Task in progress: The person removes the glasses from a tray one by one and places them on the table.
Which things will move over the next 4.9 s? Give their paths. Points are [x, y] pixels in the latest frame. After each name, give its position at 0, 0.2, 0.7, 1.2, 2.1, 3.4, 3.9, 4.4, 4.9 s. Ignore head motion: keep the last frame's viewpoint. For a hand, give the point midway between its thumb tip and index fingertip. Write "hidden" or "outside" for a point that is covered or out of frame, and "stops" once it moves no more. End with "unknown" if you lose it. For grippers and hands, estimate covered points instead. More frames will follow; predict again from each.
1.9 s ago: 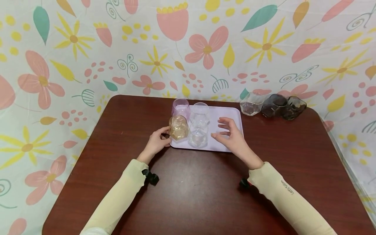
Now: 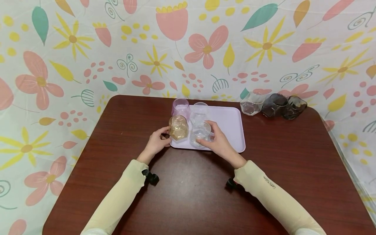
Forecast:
clear iridescent glass: [200, 134] [203, 134] [213, 134] [226, 133] [261, 128] [306, 128] [308, 124] stops
right hand: [207, 131] [210, 132] [220, 131] [234, 129] [271, 125] [315, 124] [319, 121] stops

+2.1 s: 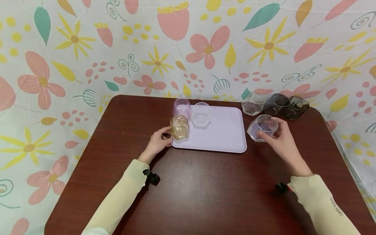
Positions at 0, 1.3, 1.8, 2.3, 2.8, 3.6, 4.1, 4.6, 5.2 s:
clear iridescent glass: [263, 129] [307, 128] [310, 125] stops
right hand: [272, 125] [317, 124] [321, 121] [320, 120] [320, 121] [324, 131] [317, 134] [301, 135] [271, 135]

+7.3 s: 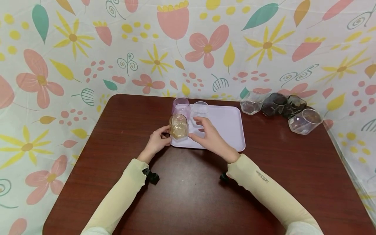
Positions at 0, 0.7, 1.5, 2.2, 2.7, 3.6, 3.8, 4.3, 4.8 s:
amber glass: [179, 127] [179, 127] [180, 127] [185, 130] [199, 131] [233, 131] [244, 129] [264, 127] [277, 124]
right hand: [197, 127] [188, 124] [184, 124] [190, 126] [205, 128] [242, 128] [251, 126] [274, 123] [287, 120]

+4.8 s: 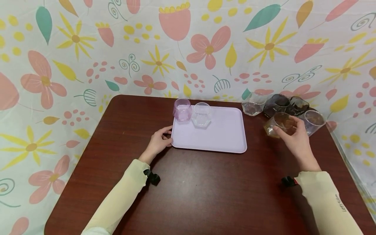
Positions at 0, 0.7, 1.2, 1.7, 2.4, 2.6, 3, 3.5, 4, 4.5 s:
right hand: [289, 122] [294, 119] [295, 119] [297, 120] [304, 126] [300, 127] [288, 126] [268, 124] [249, 122] [233, 118]

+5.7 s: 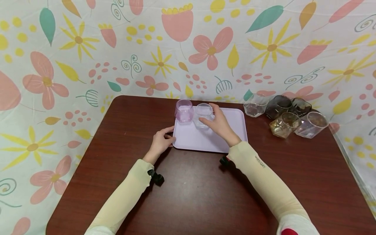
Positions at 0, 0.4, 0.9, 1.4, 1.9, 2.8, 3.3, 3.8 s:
clear glass: [203, 116] [205, 118] [209, 123] [218, 129] [232, 132] [256, 123] stops
right hand: [211, 111] [211, 112] [215, 116] [225, 122] [241, 125] [266, 119] stops

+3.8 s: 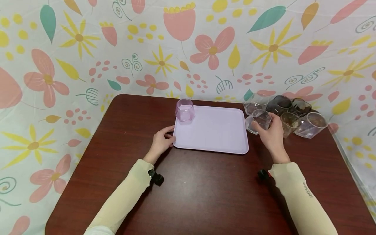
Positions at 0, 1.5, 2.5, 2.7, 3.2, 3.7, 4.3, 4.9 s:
right hand: [268, 117] [260, 113] [220, 111] [214, 110] [200, 108] [194, 108] [191, 107] [194, 111]

